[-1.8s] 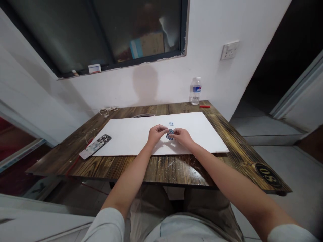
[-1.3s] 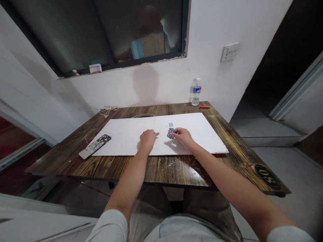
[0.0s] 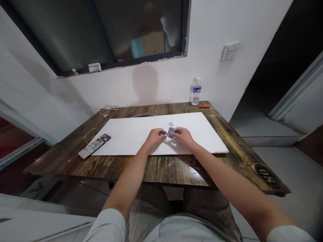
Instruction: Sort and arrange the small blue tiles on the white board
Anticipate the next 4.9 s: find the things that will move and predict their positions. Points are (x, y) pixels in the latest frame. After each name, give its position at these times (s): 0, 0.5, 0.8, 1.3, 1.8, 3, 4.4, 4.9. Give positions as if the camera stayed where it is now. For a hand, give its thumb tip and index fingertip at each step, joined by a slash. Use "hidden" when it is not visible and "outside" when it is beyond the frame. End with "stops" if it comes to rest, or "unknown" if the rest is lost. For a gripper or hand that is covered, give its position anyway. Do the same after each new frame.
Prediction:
small blue patterned tile: hidden hidden hidden hidden (156, 141) hidden (161, 136) (160, 135)
left hand: (166, 136)/(167, 134) (167, 130)/(168, 129) (171, 134)/(171, 132) (170, 132)/(170, 131) (159, 136)/(155, 137) (163, 133)/(161, 134) (164, 140)/(162, 137) (163, 138)/(161, 137)

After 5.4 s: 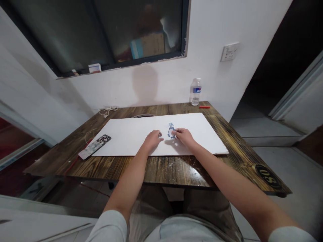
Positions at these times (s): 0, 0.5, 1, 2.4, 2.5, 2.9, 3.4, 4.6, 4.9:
bunch of small blue tiles: (171, 133) (171, 133) (171, 134) (171, 134) (171, 134) (170, 133) (171, 134) (166, 128) (149, 124)
left hand: (163, 139)/(161, 137) (163, 139)/(161, 138) (163, 139)/(161, 138) (171, 134)/(172, 134) (169, 133)/(170, 132) (164, 127)/(163, 128) (170, 131)/(169, 131) (167, 130)/(164, 130) (150, 123)/(148, 124)
right hand: (172, 132)/(172, 134) (172, 132)/(172, 135) (172, 133)/(172, 135) (172, 132)/(172, 134) (171, 132)/(172, 134) (171, 132)/(172, 135) (171, 132)/(171, 134) (175, 128)/(174, 129) (176, 132)/(176, 124)

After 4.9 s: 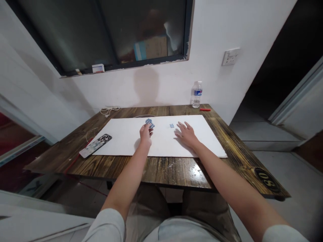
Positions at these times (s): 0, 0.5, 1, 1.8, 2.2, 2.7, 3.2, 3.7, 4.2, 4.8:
bunch of small blue tiles: (150, 124) (151, 127) (153, 128) (157, 128) (158, 128) stops
left hand: (151, 123)/(150, 125) (152, 125)/(150, 127) (155, 126)/(153, 128) (159, 127)/(157, 129) (161, 128)/(158, 129) stops
right hand: (177, 133)/(177, 125) (175, 133)/(174, 133) unknown

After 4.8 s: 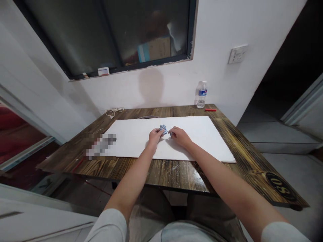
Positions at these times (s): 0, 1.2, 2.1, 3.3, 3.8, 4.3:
bunch of small blue tiles: (164, 130) (169, 134) stops
left hand: (165, 129)/(163, 130) (169, 134)/(169, 132) (167, 137)/(169, 134) (168, 137)/(168, 138) stops

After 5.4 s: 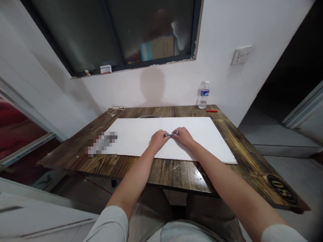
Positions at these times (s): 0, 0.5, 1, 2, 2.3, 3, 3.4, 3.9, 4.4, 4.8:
left hand: (169, 136)/(169, 136) (169, 137)/(168, 136) (171, 137)/(169, 135) (169, 135)/(169, 135) (171, 136)/(169, 138) (173, 132)/(175, 132) (173, 133)/(173, 134) stops
right hand: (172, 136)/(172, 134) (172, 135)/(172, 135) (172, 136)/(171, 133) (173, 135)/(172, 134) (172, 133)/(173, 133) (172, 131)/(173, 131) (170, 132)/(173, 131) (171, 130)/(174, 132) (173, 129)/(174, 131) (174, 128)/(174, 131)

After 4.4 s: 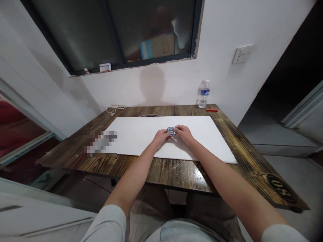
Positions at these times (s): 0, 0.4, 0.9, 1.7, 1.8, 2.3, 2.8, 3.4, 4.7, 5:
bunch of small blue tiles: (171, 131) (170, 130) (164, 128) (166, 129) (167, 130) (166, 130) (168, 131) (168, 131) (164, 128) (168, 130)
left hand: (174, 131)/(174, 133) (172, 130)/(172, 132) (166, 127)/(167, 129) (169, 130)/(167, 130) (170, 131)/(168, 131) (168, 129)/(166, 129) (170, 130)/(169, 131) (171, 133)/(168, 133) (166, 129)/(164, 129) (171, 132)/(168, 132)
right hand: (172, 128)/(174, 131) (173, 127)/(174, 131) (172, 129)/(174, 133) (171, 132)/(172, 132) (171, 130)/(173, 131) (172, 130)/(173, 133) (174, 129)/(175, 132) (173, 130)/(174, 131) (169, 136)/(171, 134) (171, 131)/(174, 131)

